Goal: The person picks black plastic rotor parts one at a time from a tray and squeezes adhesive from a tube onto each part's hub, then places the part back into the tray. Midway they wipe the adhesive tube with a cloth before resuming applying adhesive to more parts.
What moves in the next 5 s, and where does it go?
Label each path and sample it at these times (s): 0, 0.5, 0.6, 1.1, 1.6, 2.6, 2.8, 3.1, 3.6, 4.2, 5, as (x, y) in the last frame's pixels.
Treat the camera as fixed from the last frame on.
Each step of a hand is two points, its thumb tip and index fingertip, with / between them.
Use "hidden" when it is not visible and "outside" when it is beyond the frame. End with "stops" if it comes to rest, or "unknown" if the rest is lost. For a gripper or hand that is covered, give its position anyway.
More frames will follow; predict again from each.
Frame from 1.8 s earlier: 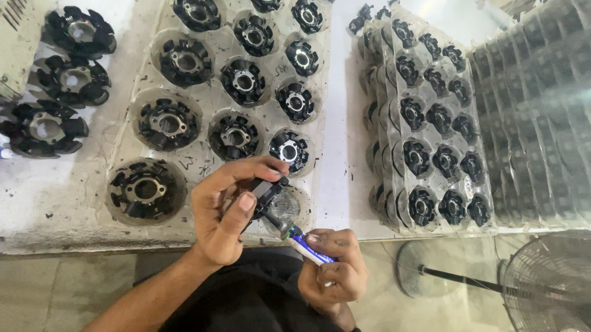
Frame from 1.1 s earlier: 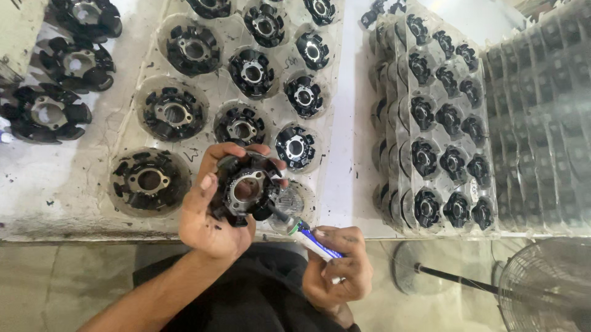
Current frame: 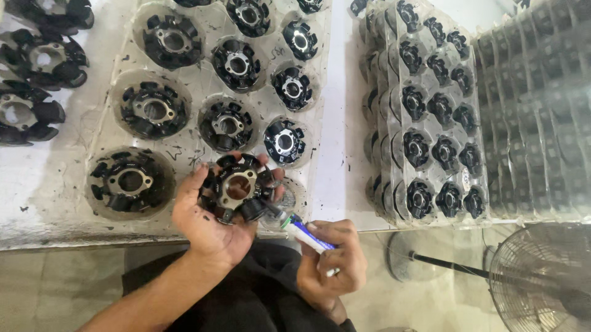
white and blue adhesive tube: (307, 235) (387, 247) (386, 248) (376, 238) (342, 203) (307, 205) (311, 213) (313, 215) (313, 214) (315, 215) (326, 211)
black plastic rotor part: (237, 187) (290, 208) (277, 200) stops
black plastic rotor part: (285, 141) (285, 141) (285, 141) (285, 141) (311, 206) (274, 155) (275, 161) (272, 161) (259, 157) (253, 162) (254, 146)
left hand: (201, 166)/(239, 157) (281, 198)/(288, 196) (276, 188)/(284, 182) (306, 167)/(276, 142) (323, 245)/(300, 201) (259, 162)/(286, 134) (263, 167)/(289, 140) (262, 162)/(290, 139) (223, 135)/(265, 118) (214, 141)/(249, 124) (214, 125)/(249, 116)
right hand: (306, 231)/(329, 265) (384, 248)/(401, 277) (382, 250)/(399, 278) (371, 240)/(390, 265) (348, 210)/(357, 222) (312, 199)/(323, 232) (314, 203)/(329, 239) (322, 209)/(335, 241) (319, 209)/(335, 242) (321, 208)/(336, 243) (322, 208)/(344, 239)

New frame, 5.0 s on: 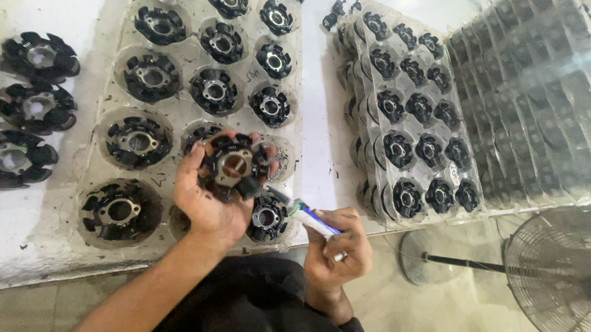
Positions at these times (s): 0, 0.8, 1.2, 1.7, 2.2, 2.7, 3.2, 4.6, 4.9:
white and blue adhesive tube: (312, 220) (282, 199) (166, 185) outside (12, 207) (53, 218) (105, 196) (100, 194) (109, 194)
black plastic rotor part: (235, 166) (268, 159) stops
left hand: (195, 150)/(229, 138) (108, 160)/(116, 145) outside outside outside outside (8, 285)/outside outside (12, 183)/(1, 172)
right hand: (308, 218)/(332, 246) (285, 208)/(311, 211) (175, 191)/(198, 178) outside/(18, 169) (11, 207)/(19, 180) (92, 208)/(72, 187) (109, 182)/(97, 184) (120, 208)/(120, 211) (128, 220)/(119, 211)

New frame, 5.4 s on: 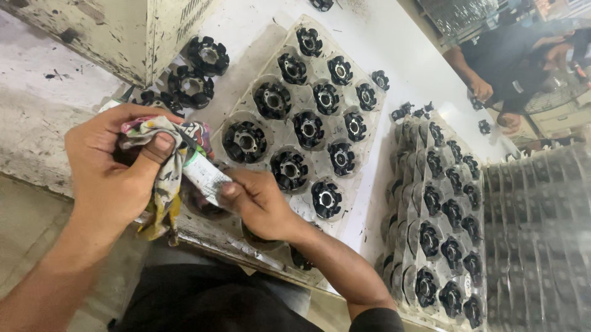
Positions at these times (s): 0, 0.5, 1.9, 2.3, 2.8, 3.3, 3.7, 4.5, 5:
white and blue adhesive tube: (205, 175) (211, 180) (223, 187) (226, 190) (245, 210) (252, 204) (261, 208) (276, 231) (268, 227)
multicoloured cloth: (163, 166) (173, 169) (187, 171) (191, 169) (223, 184) (220, 178) (231, 179) (250, 192) (249, 188)
left hand: (173, 131)/(171, 123) (183, 137)/(179, 125) (191, 134)/(196, 130) (195, 138)/(203, 131) (239, 167)/(248, 155) (235, 146)/(243, 140) (251, 145)/(260, 144) (266, 151)/(278, 155) (269, 152)/(275, 156)
right hand: (221, 184)/(214, 190) (218, 202)/(222, 199) (244, 196)/(234, 215) (240, 210)/(226, 207) (252, 238)/(237, 251) (263, 238)/(243, 223) (260, 254)/(279, 236) (274, 296)/(275, 282) (269, 289)/(278, 266)

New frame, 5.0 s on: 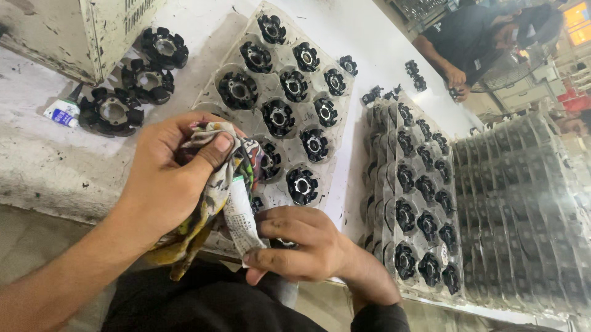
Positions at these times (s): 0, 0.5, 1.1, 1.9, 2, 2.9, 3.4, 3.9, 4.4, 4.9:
white and blue adhesive tube: (241, 217) (249, 215) (247, 217) (252, 218) (254, 218) (254, 227) (265, 224) (250, 236) (239, 246) (276, 226)
multicoloured cloth: (217, 180) (228, 177) (229, 181) (239, 171) (242, 172) (233, 200) (246, 190) (232, 206) (219, 219) (97, 171)
left hand: (234, 140)/(242, 145) (238, 161)/(237, 151) (240, 170)/(237, 161) (249, 152)/(252, 147) (252, 154)/(255, 150) (240, 163)/(245, 164) (240, 201)/(232, 185) (221, 219)/(214, 206) (189, 260)/(196, 234) (60, 180)/(70, 158)
right hand: (248, 279)/(254, 254) (258, 239)/(264, 241) (264, 227)/(254, 234) (249, 251)/(262, 230) (252, 249)/(273, 228) (248, 288)/(248, 254) (268, 252)/(269, 210) (251, 243)/(266, 226) (236, 254)/(253, 238) (291, 231)/(285, 216)

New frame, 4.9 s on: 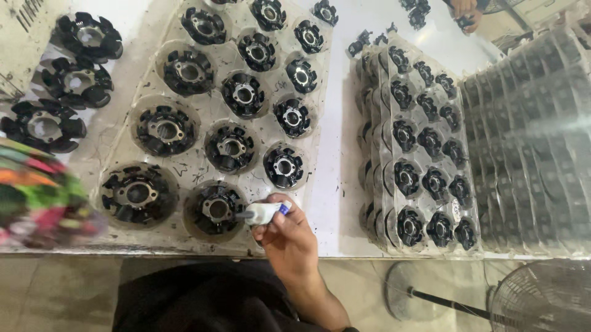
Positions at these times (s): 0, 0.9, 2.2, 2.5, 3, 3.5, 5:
white and blue adhesive tube: (263, 213) (288, 203) (303, 212) (299, 223) (295, 196) (298, 199) (299, 210)
multicoloured cloth: (39, 198) outside outside outside outside hidden hidden
black plastic rotor part: (188, 72) (188, 72) (227, 178) (237, 188) (246, 158) (249, 157) (238, 165)
left hand: (7, 213)/(10, 189) (132, 172)/(117, 153) (191, 176)/(231, 146) (214, 199)/(245, 174) (224, 147)/(251, 126) (227, 147)/(254, 128) (199, 148)/(231, 137)
right hand: (280, 216)/(273, 201) (305, 208)/(297, 192) (301, 229)/(321, 211) (299, 236)/(319, 226) (293, 199)/(310, 198) (304, 202)/(314, 204) (298, 211)/(311, 217)

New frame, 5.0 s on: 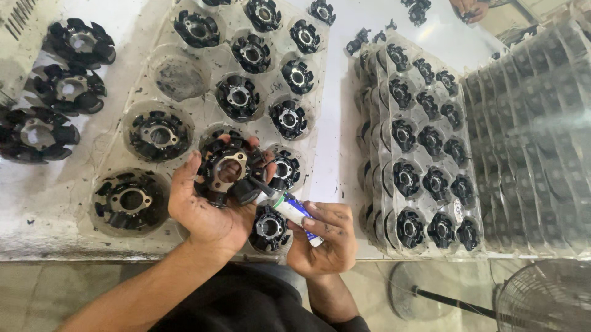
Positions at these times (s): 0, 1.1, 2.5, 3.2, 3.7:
white and blue adhesive tube: (295, 213) (327, 185) (300, 235) (299, 235) (309, 233)
black plastic rotor part: (230, 171) (182, 76) stops
black plastic rotor part: (197, 29) (199, 30) (247, 186) (248, 184) (243, 181)
left hand: (192, 152)/(225, 141) (207, 43)/(189, 34) (233, 201)/(256, 168) (234, 184)/(260, 156) (207, 169)/(240, 146)
right hand: (294, 214)/(308, 220) (334, 195)/(341, 184) (296, 237)/(312, 242) (297, 236)/(308, 247) (303, 233)/(319, 244)

